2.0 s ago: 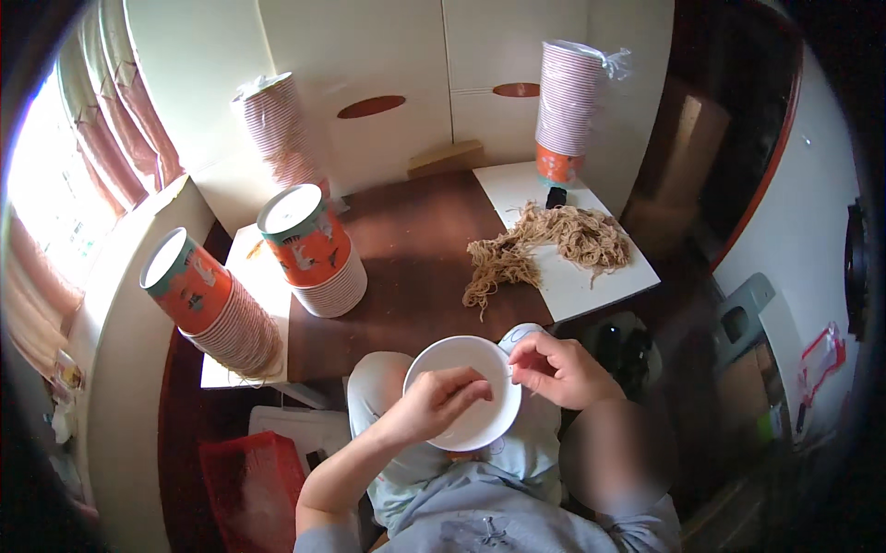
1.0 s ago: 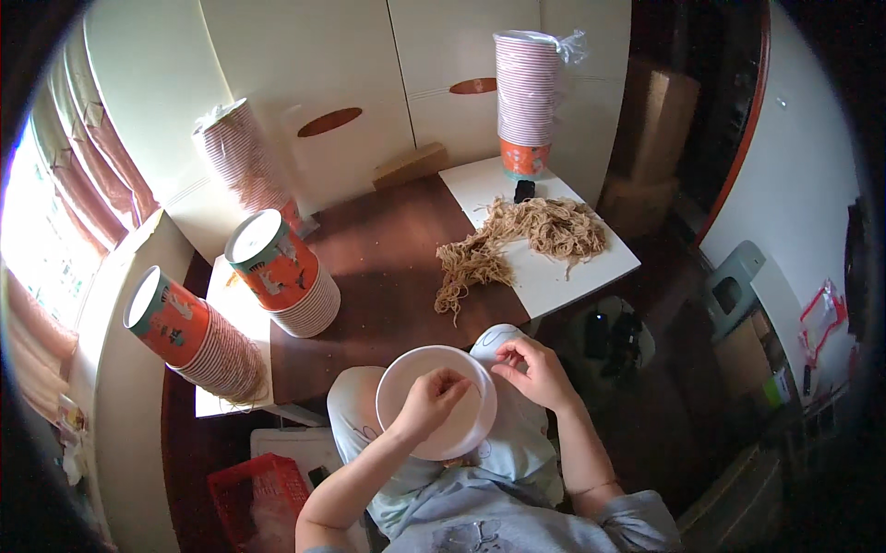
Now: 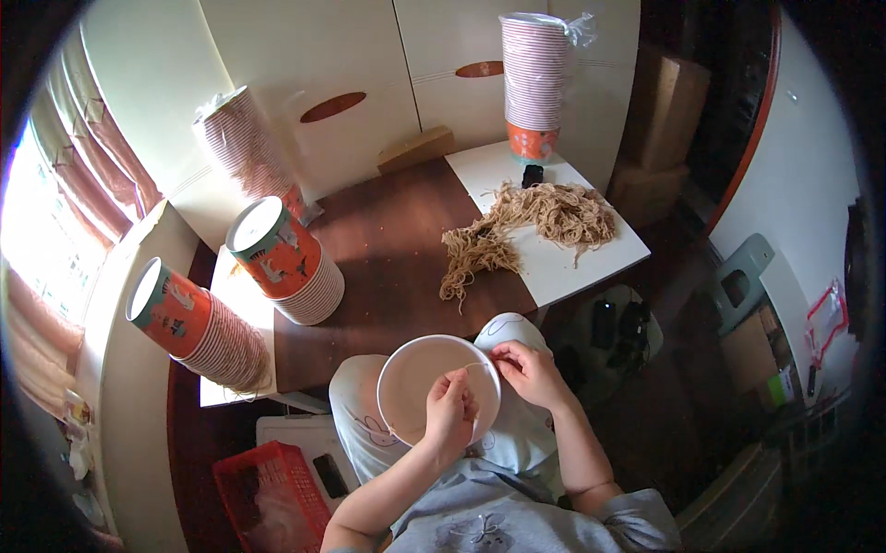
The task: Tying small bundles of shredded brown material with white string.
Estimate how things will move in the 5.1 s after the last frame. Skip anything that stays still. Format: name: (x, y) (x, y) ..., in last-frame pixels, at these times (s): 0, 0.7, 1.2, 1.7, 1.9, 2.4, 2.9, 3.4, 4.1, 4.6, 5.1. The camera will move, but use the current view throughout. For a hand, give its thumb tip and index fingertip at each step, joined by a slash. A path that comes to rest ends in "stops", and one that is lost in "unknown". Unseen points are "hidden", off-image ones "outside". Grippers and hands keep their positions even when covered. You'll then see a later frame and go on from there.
orange paper bucket with white inside: (438, 393) (438, 393) (438, 393) (439, 393) (438, 394) (437, 395) (438, 391) (457, 393) (443, 386) stops
piece of twine: (476, 365) (480, 368) (483, 380) (484, 372) (486, 371) (491, 371) (521, 368) (477, 456) (421, 449) (420, 423) (423, 422)
left hand: (461, 370)/(463, 375) (470, 373)/(470, 378) (476, 381)/(475, 383) (474, 373)/(475, 376) (474, 371)/(475, 371) (474, 367)/(476, 366) (470, 443)/(474, 427) (417, 380)/(429, 357) (419, 461)/(417, 454) (409, 416)/(408, 413) (416, 421)/(422, 418)

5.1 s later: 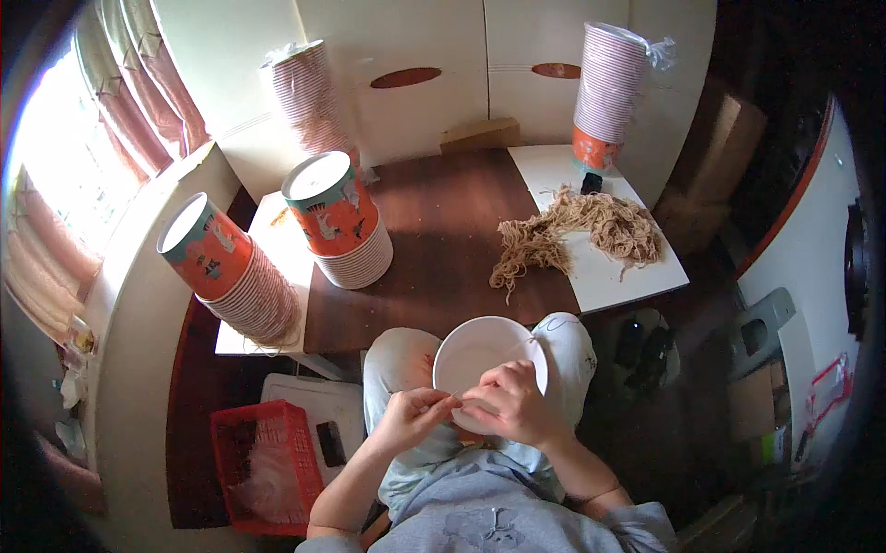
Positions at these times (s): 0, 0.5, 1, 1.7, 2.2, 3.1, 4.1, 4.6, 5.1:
piece of twine: (458, 405) (450, 423) (449, 403) (446, 405) (447, 406) (446, 412) (491, 385) stops
left hand: (450, 403)/(456, 401) (437, 399)/(441, 398) (444, 398)/(437, 393) (430, 410)/(432, 401) (442, 417)/(444, 403) (437, 415)/(432, 374) (448, 413)/(446, 403) (439, 407)/(432, 406) (448, 425)/(442, 416)
right hand: (471, 410)/(472, 399) (465, 443)/(466, 442) (453, 405)/(459, 397) (452, 403)/(464, 390) (451, 405)/(463, 391) (461, 403)/(455, 380) (462, 400)/(464, 397) (455, 404)/(457, 399) (459, 407)/(461, 403)

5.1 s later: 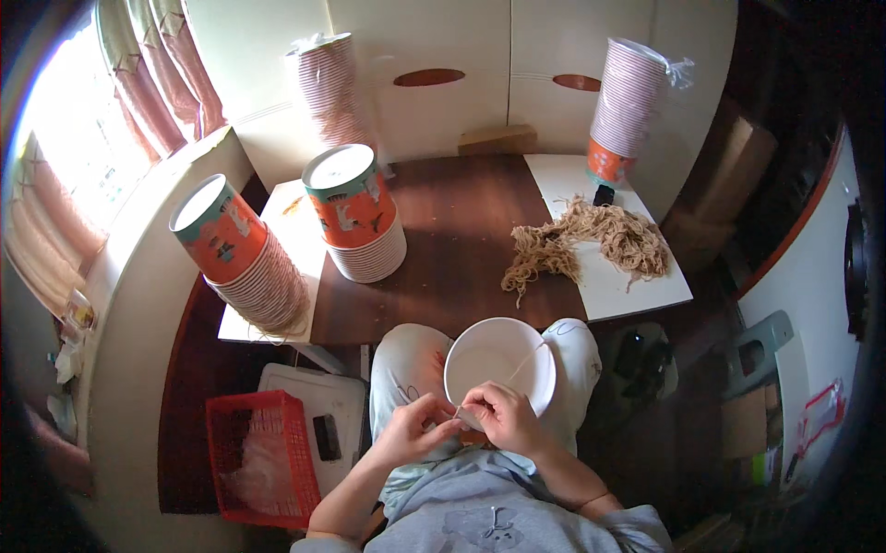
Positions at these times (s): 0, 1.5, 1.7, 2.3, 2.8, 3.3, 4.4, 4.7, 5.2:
orange paper bucket with white inside: (500, 375) (500, 382) (499, 382) (502, 402) (200, 174) (214, 203) (209, 220) stops
orange paper bucket with white inside: (349, 195) (349, 195) (349, 195) (349, 195) (349, 195) (349, 195) (350, 192) (326, 154) (261, 67)
piece of twine: (504, 383) (490, 413) (490, 418) (479, 442) hidden hidden hidden hidden hidden
left hand: (455, 423)/(449, 413) (451, 415)/(452, 408) (453, 421)/(456, 414) (458, 393)/(445, 389) (184, 252)/(175, 254) (188, 250)/(187, 247) (342, 195)/(336, 177) (316, 159)/(304, 143) (243, 103)/(229, 92)
right hand: (468, 405)/(471, 402) (520, 411)/(542, 402) (521, 416)/(552, 409) (510, 440)/(523, 437) (301, 348)/(280, 338) (255, 320)/(246, 311) outside outside (625, 507)/(584, 496)

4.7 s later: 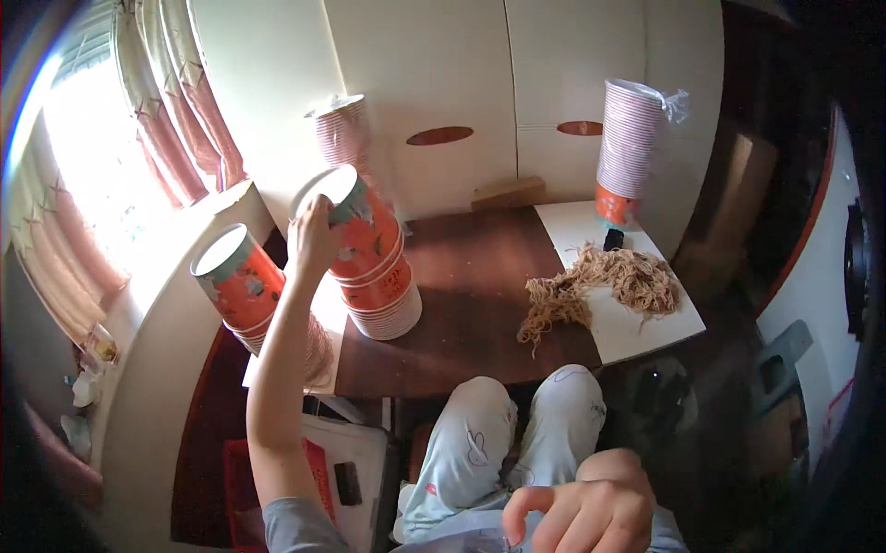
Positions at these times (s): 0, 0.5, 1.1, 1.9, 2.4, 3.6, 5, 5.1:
orange paper bucket with white inside: (349, 221) (288, 145) (465, 353) (531, 425) stops
piece of twine: hidden hidden hidden hidden hidden (522, 305) (500, 465) (505, 466)
left hand: (340, 225)/(328, 210) (272, 176)/(258, 165) (397, 373)/(407, 366) (482, 435)/(479, 401) (460, 408)/(459, 379) (477, 356)/(476, 353) (494, 482)/(489, 474) (493, 492)/(488, 485)
right hand: outside (618, 529)/(582, 521) (565, 391)/(577, 348) (566, 391)/(556, 374) (531, 316)/(529, 313) (555, 237)/(550, 240) (510, 463)/(509, 459) (514, 462)/(512, 459)

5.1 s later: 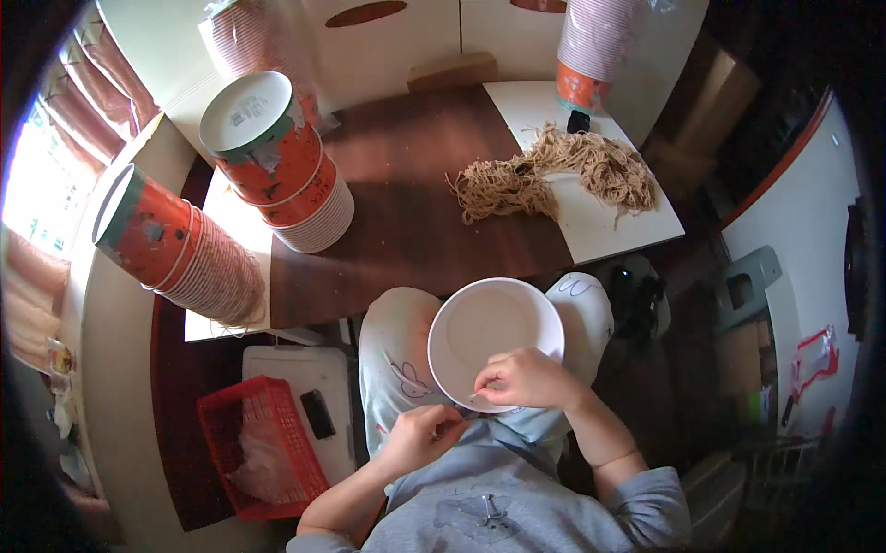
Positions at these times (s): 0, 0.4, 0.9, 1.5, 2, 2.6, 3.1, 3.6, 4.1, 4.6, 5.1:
piece of twine: (472, 397) (473, 404) (471, 405) (470, 407) (471, 410) (467, 413) (473, 412) (470, 409) (476, 425) (473, 401) (479, 393)
left hand: (462, 427)/(456, 419) (470, 417)/(471, 413) (465, 407)/(471, 404) (463, 406)/(471, 402) (468, 406)/(475, 401) (464, 409)/(464, 412) (469, 417)/(472, 413) (471, 406)/(479, 395) (471, 450)/(472, 449) (446, 463)/(442, 447) (463, 415)/(470, 414)
right hand: (483, 393)/(480, 387) (485, 397)/(483, 393) (483, 398)/(480, 394) (482, 399)/(479, 398) (483, 400)/(479, 396) (480, 399)/(478, 392) (483, 398)/(483, 393) (482, 399)/(481, 394) (487, 397)/(484, 391) (497, 386)/(492, 381) (507, 375)/(496, 375)

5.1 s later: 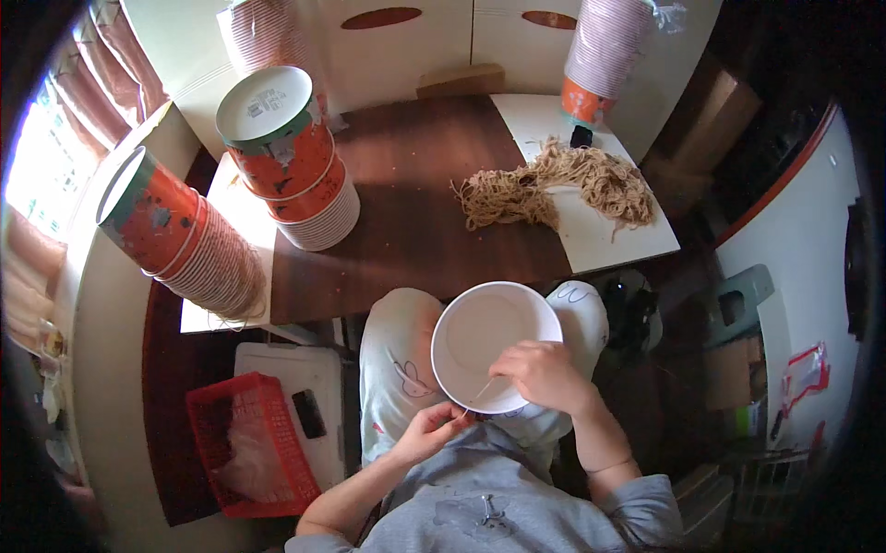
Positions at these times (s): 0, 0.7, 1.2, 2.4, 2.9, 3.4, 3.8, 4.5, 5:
piece of twine: (478, 395) (472, 398) (469, 395) (463, 369) (426, 342) (439, 370) (433, 368) (417, 360) (465, 354)
left hand: (460, 418)/(467, 417) (407, 435)/(422, 436) (439, 380)/(445, 367) (462, 383)/(464, 378) (418, 336)/(419, 319) (343, 291)/(337, 276) (423, 369)/(439, 365) (411, 347)/(420, 350) (470, 387)/(475, 383)
right hand: (507, 378)/(496, 377) (506, 366)/(500, 364) (495, 379)/(485, 378) (468, 346)/(467, 347) (460, 372)/(456, 361) (450, 382)/(452, 382) (445, 394)/(446, 389) (479, 368)/(458, 344) (467, 327)/(438, 324)

